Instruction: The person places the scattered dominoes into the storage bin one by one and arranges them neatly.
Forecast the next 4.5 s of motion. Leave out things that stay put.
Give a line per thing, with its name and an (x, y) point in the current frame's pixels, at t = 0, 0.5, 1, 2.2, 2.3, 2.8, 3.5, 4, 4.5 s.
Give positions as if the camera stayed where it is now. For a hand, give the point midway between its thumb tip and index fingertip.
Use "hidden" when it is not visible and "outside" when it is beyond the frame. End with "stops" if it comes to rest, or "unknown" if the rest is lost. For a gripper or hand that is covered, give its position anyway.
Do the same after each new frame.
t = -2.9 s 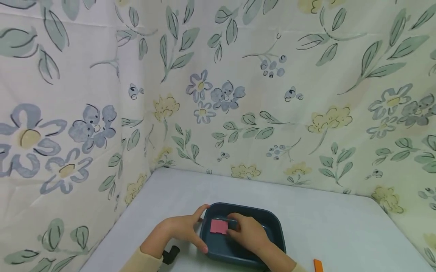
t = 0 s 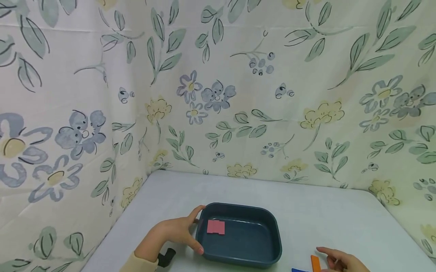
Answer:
orange domino: (315, 264) (315, 262) (316, 260) (273, 233) (269, 232) (245, 229) (227, 221) (227, 223) (225, 227)

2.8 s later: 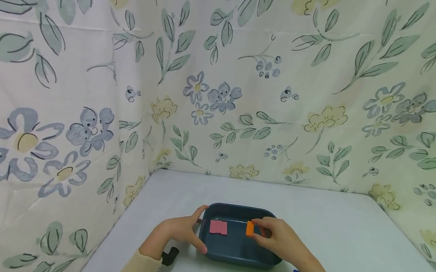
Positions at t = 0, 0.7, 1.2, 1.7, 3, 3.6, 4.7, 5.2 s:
orange domino: (250, 229) (231, 221) (231, 223) (229, 227) stops
right hand: (249, 231) (231, 223) (232, 228) (231, 229) (240, 240) (249, 243) (277, 267) outside

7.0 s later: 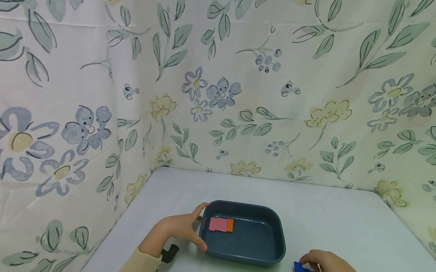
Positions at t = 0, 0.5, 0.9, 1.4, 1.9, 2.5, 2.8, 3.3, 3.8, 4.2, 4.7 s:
blue domino: (300, 267) (302, 257) (268, 242) (244, 240) (228, 242) (214, 241) (209, 240) stops
right hand: outside (305, 260) (269, 249) (244, 246) (228, 247) (215, 245) (211, 243) (210, 242) (211, 241) (227, 241) (242, 244)

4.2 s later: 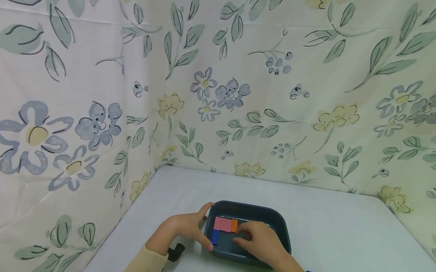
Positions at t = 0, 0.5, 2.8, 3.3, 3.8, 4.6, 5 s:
blue domino: hidden hidden hidden hidden (305, 266) (309, 252) (280, 243)
right hand: (233, 241) (249, 244) unknown

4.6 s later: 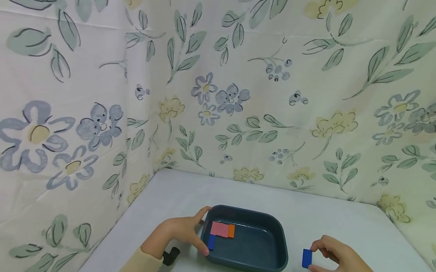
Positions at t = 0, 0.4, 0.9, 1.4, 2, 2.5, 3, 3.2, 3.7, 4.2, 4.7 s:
blue domino: (307, 258) (277, 248) (249, 241) (234, 241) (224, 247) (217, 243) stops
right hand: (310, 260) (281, 251) (250, 244) (234, 244) (224, 249) (220, 246) (219, 245) (221, 246) (233, 250) (252, 249) (282, 256)

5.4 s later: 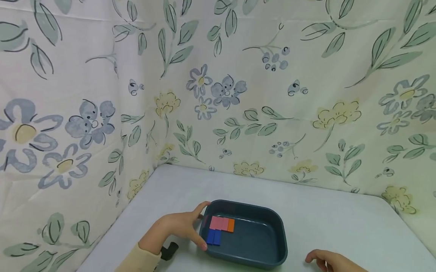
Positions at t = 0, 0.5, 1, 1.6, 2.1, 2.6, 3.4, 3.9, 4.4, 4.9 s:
blue domino: hidden hidden (313, 269) (308, 261) (281, 249) (256, 245) (228, 241) (222, 241) stops

